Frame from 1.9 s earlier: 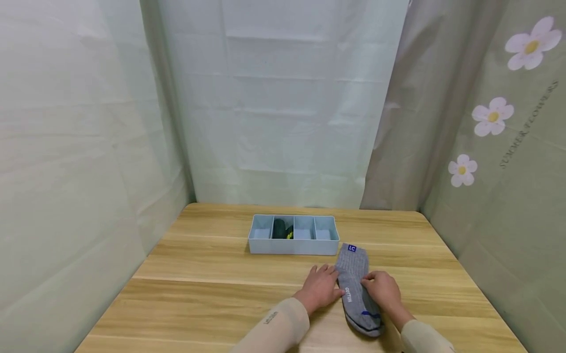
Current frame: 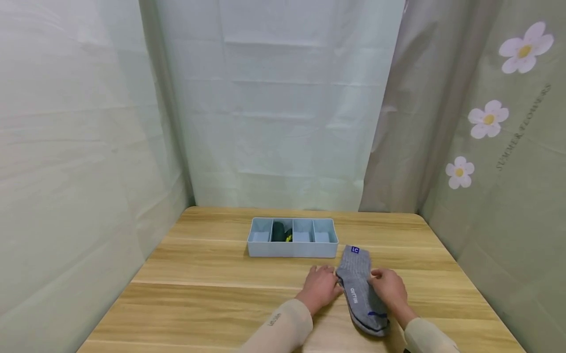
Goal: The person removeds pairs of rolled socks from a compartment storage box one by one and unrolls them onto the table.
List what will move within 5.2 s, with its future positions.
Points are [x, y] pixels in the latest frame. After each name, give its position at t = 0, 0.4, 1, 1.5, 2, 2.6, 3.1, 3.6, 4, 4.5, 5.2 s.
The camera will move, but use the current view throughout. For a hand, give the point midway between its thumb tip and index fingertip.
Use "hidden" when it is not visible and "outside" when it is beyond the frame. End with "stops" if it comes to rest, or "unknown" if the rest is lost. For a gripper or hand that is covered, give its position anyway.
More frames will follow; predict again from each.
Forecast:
gray sock with blue trim: [361, 289] [365, 291] [371, 289] [387, 291] [399, 294] [397, 295] [394, 287] stops
left hand: [330, 288] [333, 287] [337, 289] [337, 289] [337, 289] [337, 286] [337, 284] [333, 277] [326, 267] [309, 247] [273, 220]
right hand: [362, 278] [368, 280] [375, 285] [392, 290] [396, 287] [378, 298] [373, 288] [362, 269] [352, 258] [340, 245] [322, 234]

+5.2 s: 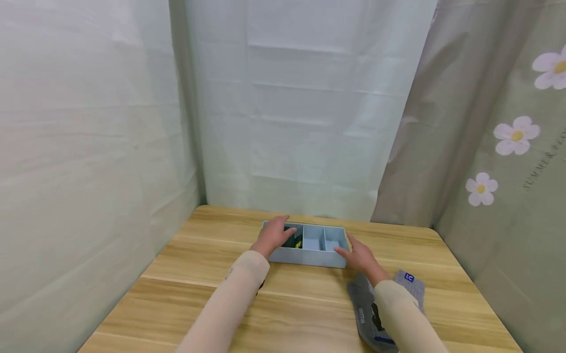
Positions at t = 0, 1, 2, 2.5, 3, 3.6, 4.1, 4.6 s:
left hand: [284, 225] [286, 232] [286, 235] [285, 236] [285, 233] [284, 235] [285, 230] [291, 237]

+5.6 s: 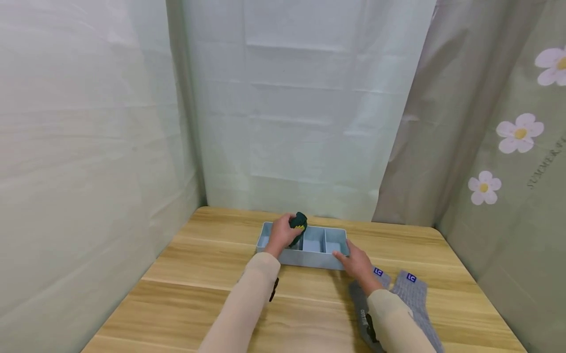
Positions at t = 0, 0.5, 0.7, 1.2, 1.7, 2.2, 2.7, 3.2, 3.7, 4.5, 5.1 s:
pair of dark green socks: [298, 227] [314, 239] [320, 244] [322, 241] [309, 254] [299, 266] [288, 283] [281, 293] [279, 295] [276, 300] [271, 298]
left hand: [290, 223] [308, 236] [313, 240] [308, 237] [297, 251] [287, 265] [276, 284] [268, 297] [268, 291] [260, 290] [255, 285]
right hand: [333, 246] [321, 234] [316, 237] [317, 241] [306, 251] [297, 267] [288, 282] [281, 289] [280, 289] [276, 303] [269, 320]

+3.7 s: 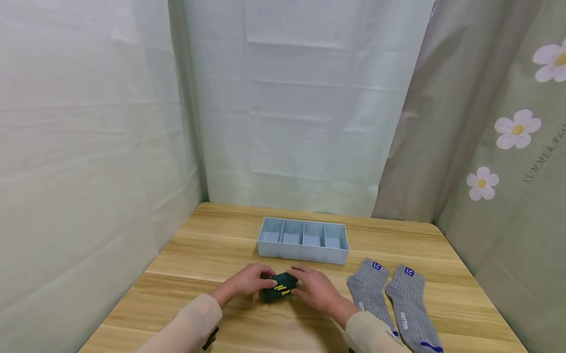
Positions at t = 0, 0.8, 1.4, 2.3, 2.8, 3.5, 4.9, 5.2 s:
pair of dark green socks: [279, 287] [275, 291] [271, 290] [270, 289] [268, 288] [265, 287] stops
left hand: [268, 283] [261, 282] [255, 277] [249, 276] [251, 275] [240, 271] [238, 269] [232, 267]
right hand: [280, 282] [276, 294] [269, 311] [269, 310] [261, 303] unknown

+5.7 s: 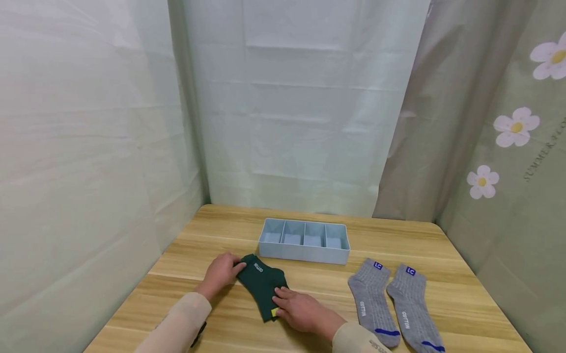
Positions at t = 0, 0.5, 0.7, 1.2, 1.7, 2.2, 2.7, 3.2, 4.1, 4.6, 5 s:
pair of dark green socks: [264, 284] [262, 282] [261, 281] [260, 281] [261, 281] [260, 281] [261, 281] [262, 281] [275, 279] stops
left hand: [232, 267] [226, 265] [222, 260] [225, 254] [233, 267] [232, 266] [234, 269] [234, 269] [233, 276] [237, 271] [237, 282]

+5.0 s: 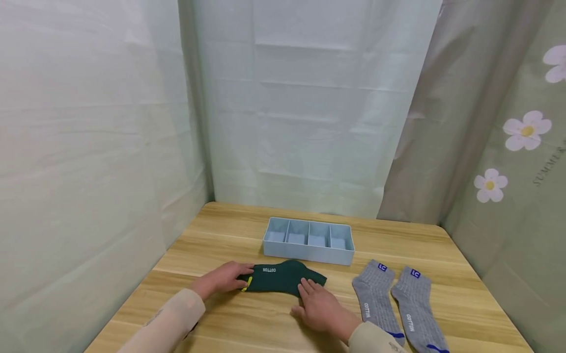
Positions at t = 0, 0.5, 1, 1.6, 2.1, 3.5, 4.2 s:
pair of dark green socks: [280, 277] [276, 279] [273, 278] [268, 277] [268, 278] [261, 288] [266, 285]
left hand: [241, 281] [237, 286] [233, 290] [237, 277] [255, 274] [244, 272] [246, 267]
right hand: [285, 300] [288, 295] [285, 292] [267, 294] [259, 302] [251, 313] [266, 303]

